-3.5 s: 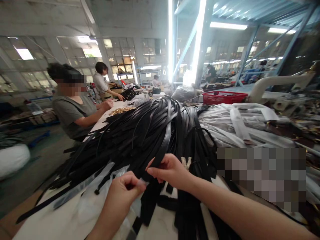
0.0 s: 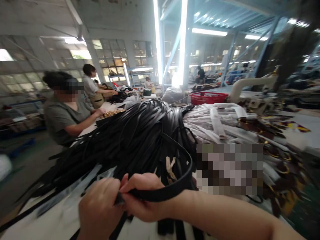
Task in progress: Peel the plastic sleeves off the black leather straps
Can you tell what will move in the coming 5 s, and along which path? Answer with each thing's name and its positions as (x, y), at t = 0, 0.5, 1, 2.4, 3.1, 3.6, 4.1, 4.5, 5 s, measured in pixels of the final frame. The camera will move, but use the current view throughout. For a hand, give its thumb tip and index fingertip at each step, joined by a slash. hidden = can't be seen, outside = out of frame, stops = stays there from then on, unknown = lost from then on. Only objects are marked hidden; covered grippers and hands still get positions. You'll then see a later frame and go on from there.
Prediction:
clear plastic sleeve: hidden outside outside outside outside outside outside (112, 195) (122, 191)

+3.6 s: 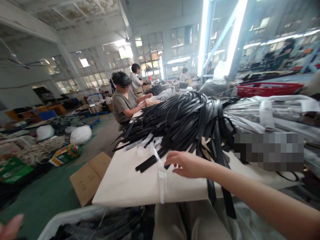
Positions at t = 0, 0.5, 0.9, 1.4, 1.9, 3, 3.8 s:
clear plastic sleeve: (161, 177) (160, 150) (172, 138) (175, 140) (171, 142) (169, 145) (169, 144)
black leather strap: hidden hidden hidden hidden hidden (187, 107) (173, 117)
right hand: (176, 172)/(165, 168) (166, 160)/(164, 163) (168, 129)/(172, 138) (176, 136)/(179, 140) (173, 141)/(174, 143) (180, 122)/(181, 127) (173, 134)/(179, 138)

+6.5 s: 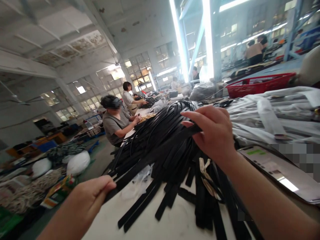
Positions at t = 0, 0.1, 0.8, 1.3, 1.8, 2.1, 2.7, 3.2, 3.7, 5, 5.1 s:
clear plastic sleeve: hidden (122, 189) (143, 192) (144, 201) (135, 204) (106, 221) (90, 237) outside outside outside outside
black leather strap: (153, 157) (154, 163) (155, 180) (154, 186) (153, 186) (154, 187) (143, 187) (148, 207) (157, 214) (154, 183) (155, 180)
right hand: (186, 124)/(181, 116) (185, 129)/(178, 122) (162, 176)/(160, 174) (161, 175)/(152, 173) (169, 174)/(168, 166) (162, 176)/(162, 171) (159, 186)/(156, 170) (155, 204)/(161, 201) (158, 222)/(158, 217) (164, 178)/(155, 175) (165, 175)/(156, 172)

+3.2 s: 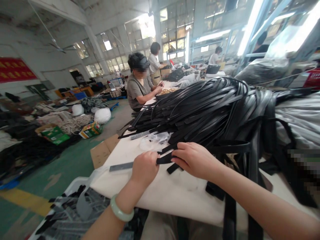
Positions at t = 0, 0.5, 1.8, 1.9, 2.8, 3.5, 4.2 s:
clear plastic sleeve: (119, 167) (118, 172) (120, 176) (120, 175) (112, 184) (86, 198) (107, 177)
black leather strap: (164, 159) (172, 167) (173, 145) (175, 142) (164, 161) (160, 158) (166, 162)
left hand: (157, 157)/(156, 161) (168, 168)/(165, 169) (85, 194)/(84, 196) (79, 192)/(79, 201) (159, 162)/(158, 164) (149, 164)/(149, 167) (158, 161)/(160, 164)
right hand: (173, 159)/(177, 160) (171, 172)/(173, 169) (185, 144)/(176, 139) (186, 141)/(178, 137) (172, 167)/(164, 156) (173, 166)/(174, 168) (172, 166)/(163, 152)

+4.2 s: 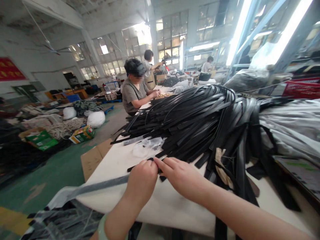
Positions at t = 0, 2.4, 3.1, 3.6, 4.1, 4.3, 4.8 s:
clear plastic sleeve: hidden (150, 183) (176, 126) (174, 124) (182, 134) (176, 129) (165, 131)

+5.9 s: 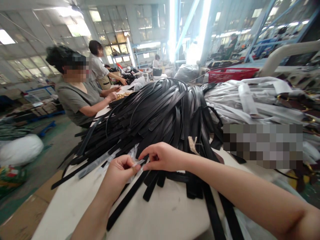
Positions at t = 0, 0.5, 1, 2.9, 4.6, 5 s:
clear plastic sleeve: (135, 167) (134, 172) (131, 176) hidden hidden hidden
black leather strap: (145, 159) (143, 158) (143, 152) outside hidden hidden
left hand: (142, 165)/(133, 171) (139, 163)/(139, 170) (139, 164)/(133, 165) outside unknown
right hand: (144, 170)/(140, 161) (146, 150)/(145, 153) (144, 153)/(148, 152) outside unknown

